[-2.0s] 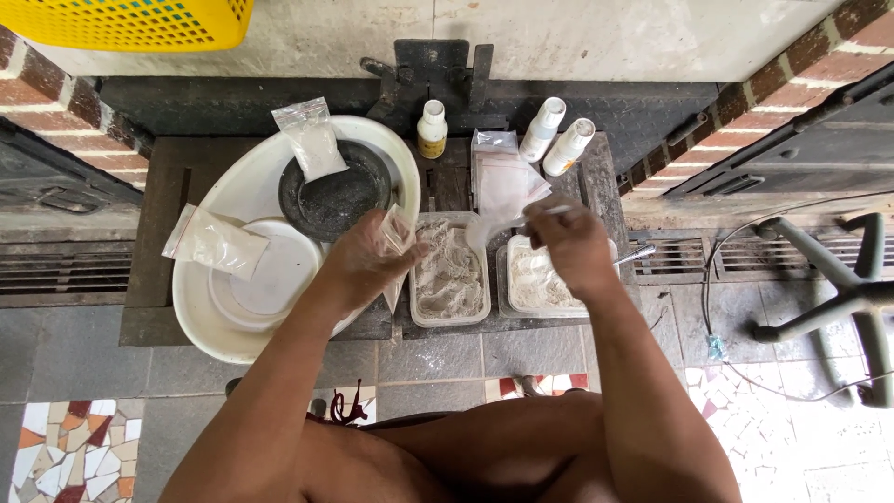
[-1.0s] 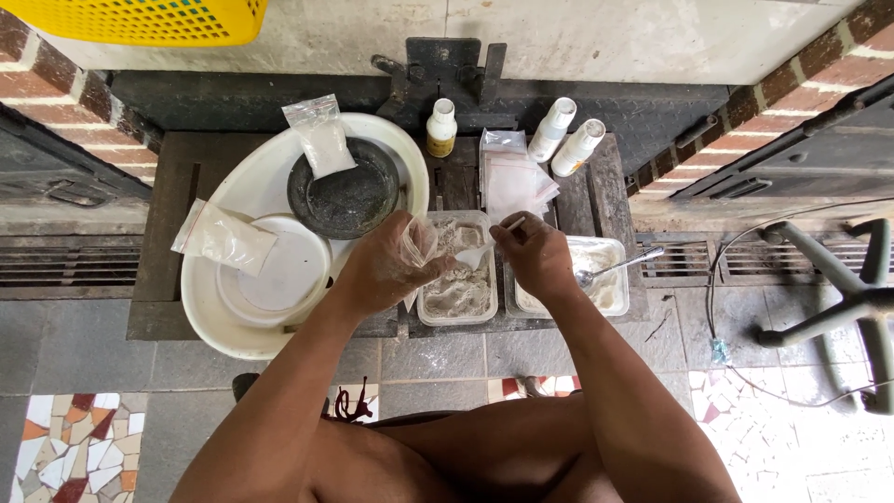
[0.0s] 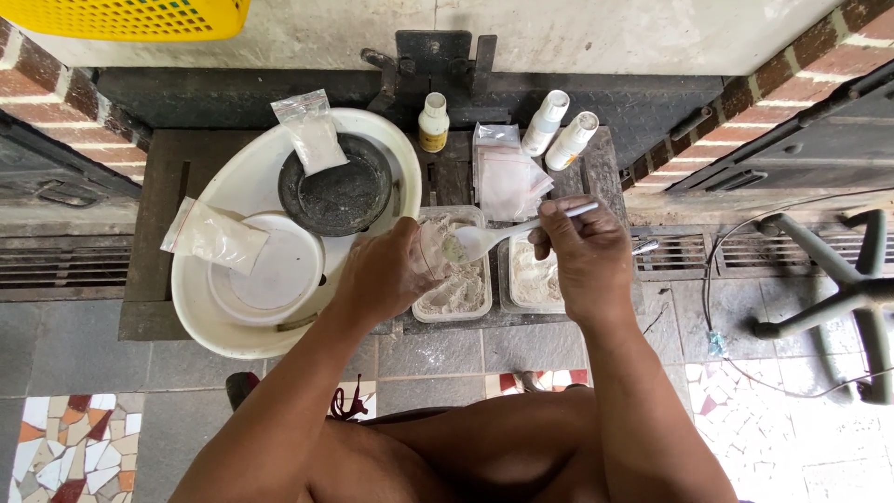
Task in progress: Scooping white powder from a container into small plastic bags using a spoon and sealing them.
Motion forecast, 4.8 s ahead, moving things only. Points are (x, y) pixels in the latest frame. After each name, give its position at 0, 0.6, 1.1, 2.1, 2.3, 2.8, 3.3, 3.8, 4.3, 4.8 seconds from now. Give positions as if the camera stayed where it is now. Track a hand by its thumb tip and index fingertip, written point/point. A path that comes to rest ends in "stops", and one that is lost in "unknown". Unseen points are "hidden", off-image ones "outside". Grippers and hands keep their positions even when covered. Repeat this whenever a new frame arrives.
small clear plastic zip bag: (439, 249) (448, 255) (444, 252) (419, 245) (421, 244) (421, 244) (423, 244) (426, 244) (435, 250) (439, 254)
white plastic spoon: (522, 226) (478, 255) (479, 259) (497, 221) (490, 225) (485, 231) (485, 235) (509, 222) (510, 232) (482, 258)
left hand: (436, 283)/(419, 251) (459, 287)/(437, 252) (474, 285)/(441, 248) (441, 264)/(416, 230) (444, 265)/(417, 231) (444, 265)/(419, 229) (443, 264)/(420, 232) (442, 272)/(421, 234) (446, 280)/(428, 239) (450, 284)/(434, 237)
right hand: (547, 203)/(542, 216) (474, 248)/(476, 250) (474, 260)/(471, 268) (509, 223)/(504, 221) (501, 223)/(500, 223) (501, 225)/(492, 226) (491, 233)/(487, 234) (536, 211)/(521, 220) (544, 216)/(534, 231) (489, 255)/(481, 258)

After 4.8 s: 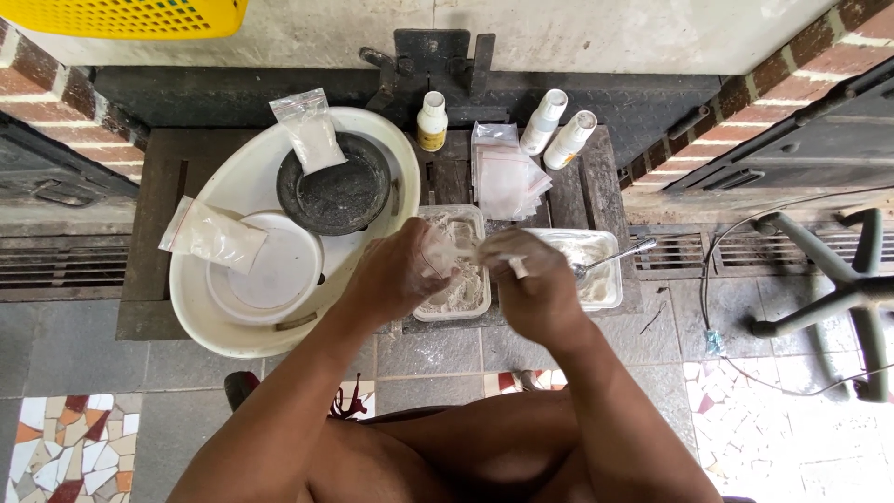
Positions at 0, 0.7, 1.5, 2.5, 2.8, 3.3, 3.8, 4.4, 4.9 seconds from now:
small clear plastic zip bag: (439, 253) (416, 240) (415, 239) (392, 222) (385, 217) (387, 218) stops
white plastic spoon: (482, 257) (478, 232) (463, 249) (467, 224) (456, 235) (463, 229) (470, 227) stops
left hand: (450, 283)/(434, 236) (435, 262)/(408, 227) (433, 261)/(409, 225) (418, 232)/(391, 214) (411, 227)/(383, 209) (414, 226)/(386, 211) (414, 226)/(386, 211) (417, 228)/(389, 212) (416, 233)/(389, 214)
right hand: (489, 254)/(481, 257) (486, 224)/(484, 224) (473, 241)/(467, 241) (477, 225)/(472, 221) (462, 242)/(452, 233) (473, 232)/(467, 225) (482, 229)/(473, 222) (487, 229)/(482, 224) (486, 222)/(483, 220)

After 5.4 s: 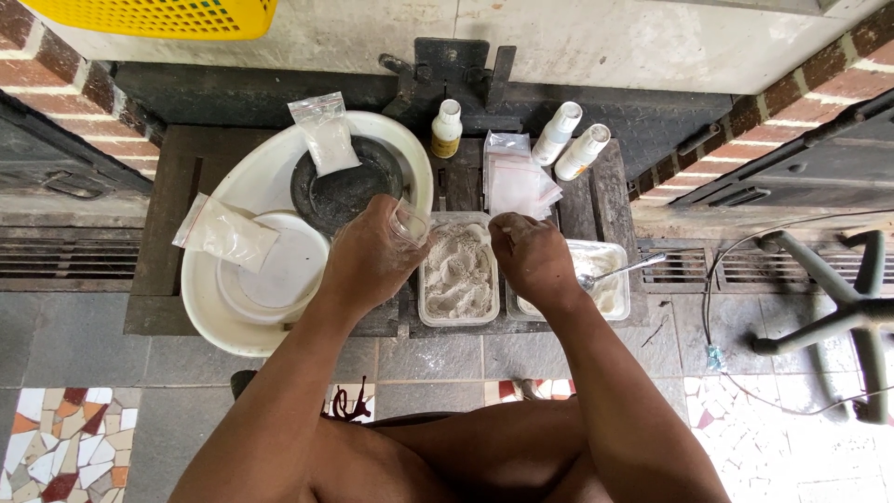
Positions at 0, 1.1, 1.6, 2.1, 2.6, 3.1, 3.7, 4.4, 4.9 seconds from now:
small clear plastic zip bag: (408, 226) (409, 227) (408, 227) (409, 226) (408, 227) (410, 228) (419, 235) (445, 252) (452, 258)
white plastic spoon: (485, 235) (480, 237) (482, 238) (482, 238) (480, 241) (496, 231) (542, 231) (522, 243) (497, 257)
left hand: (431, 237)/(405, 220) (430, 236)/(405, 223) (431, 238)/(406, 222) (432, 239)/(405, 221) (433, 240)/(406, 220) (434, 241)/(407, 222) (440, 253)/(417, 232) (460, 275)/(444, 246) (471, 280)/(451, 246)
right hand: (495, 228)/(494, 226) (490, 237)/(487, 237) (500, 231)/(491, 232) (494, 233)/(487, 234) (490, 238)/(479, 240) (513, 223)/(505, 224) (576, 219)/(555, 225) (558, 233)/(545, 244) (520, 254)/(515, 262)

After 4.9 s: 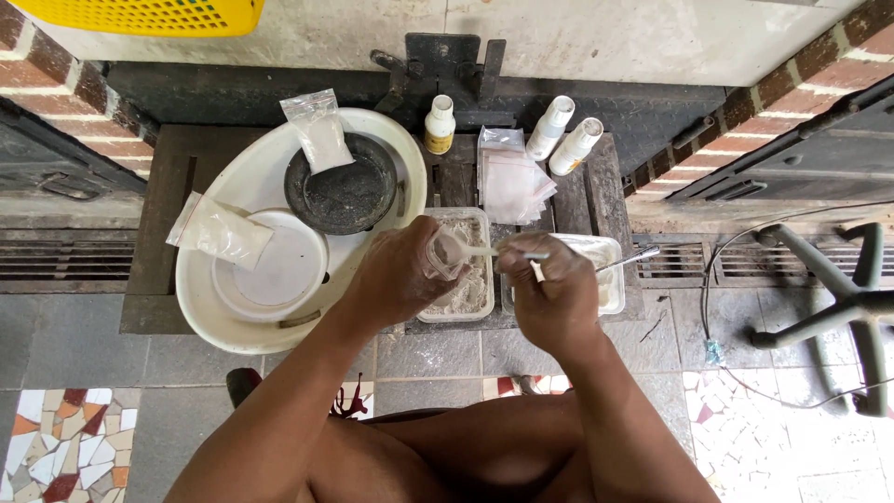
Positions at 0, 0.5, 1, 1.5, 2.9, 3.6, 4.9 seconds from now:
small clear plastic zip bag: (446, 253) (427, 244) (422, 237) (423, 237) (420, 241) (433, 248) (424, 242)
white plastic spoon: (489, 251) (526, 232) (497, 225) (494, 228) (489, 233) (517, 237) (479, 247)
left hand: (465, 275)/(444, 241) (445, 266)/(426, 230) (445, 258)/(418, 223) (444, 256)/(418, 222) (440, 261)/(418, 225) (446, 275)/(430, 236) (442, 263)/(421, 230)
right hand: (511, 247)/(507, 256) (565, 232)/(553, 244) (516, 221)/(506, 219) (520, 222)/(507, 220) (513, 228)/(503, 229) (559, 222)/(542, 233) (493, 243)/(485, 241)

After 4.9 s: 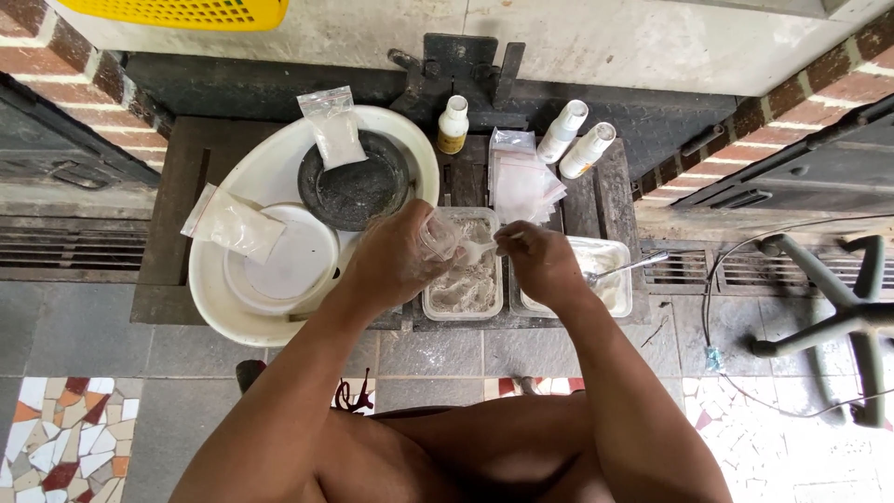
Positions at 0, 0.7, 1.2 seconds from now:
white plastic spoon: (490, 246) (497, 240) (542, 232)
right hand: (504, 242)/(497, 240) (511, 241)/(503, 238) (580, 219)/(567, 223)

